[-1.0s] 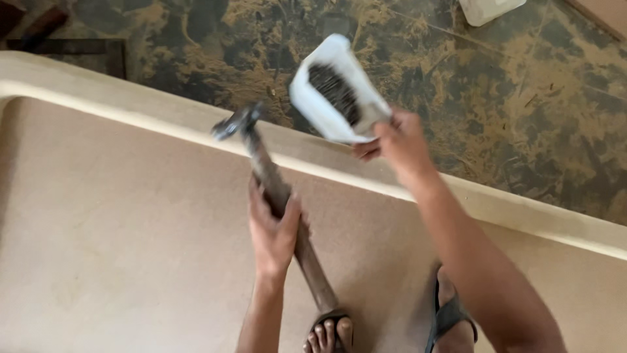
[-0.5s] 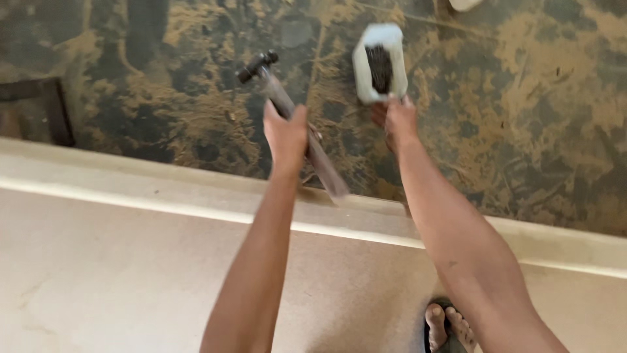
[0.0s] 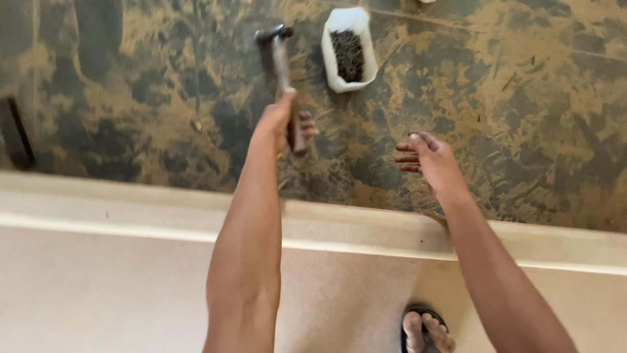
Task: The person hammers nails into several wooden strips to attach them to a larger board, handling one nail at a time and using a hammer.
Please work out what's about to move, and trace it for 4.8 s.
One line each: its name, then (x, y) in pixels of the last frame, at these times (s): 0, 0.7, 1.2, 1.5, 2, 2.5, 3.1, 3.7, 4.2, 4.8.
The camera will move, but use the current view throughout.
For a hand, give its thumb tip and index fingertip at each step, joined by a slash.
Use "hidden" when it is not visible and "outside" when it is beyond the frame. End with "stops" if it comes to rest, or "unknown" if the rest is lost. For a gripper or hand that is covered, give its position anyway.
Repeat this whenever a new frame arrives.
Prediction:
left hand: (295, 94)/(291, 98) outside/(235, 325) unknown
right hand: (413, 137)/(410, 132) (262, 316)/(240, 329) unknown

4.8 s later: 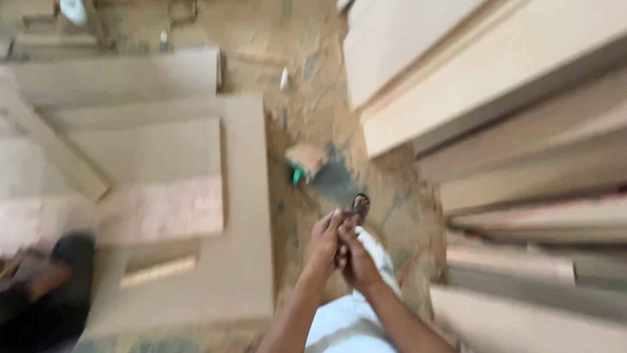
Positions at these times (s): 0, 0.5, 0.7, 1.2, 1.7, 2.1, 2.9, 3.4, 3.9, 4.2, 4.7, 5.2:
left hand: (339, 213)/(352, 216) (307, 4)/(317, 6) outside outside outside outside outside outside outside outside outside outside
right hand: (343, 229)/(344, 234) (321, 14)/(318, 30) outside outside outside outside outside outside outside outside outside outside

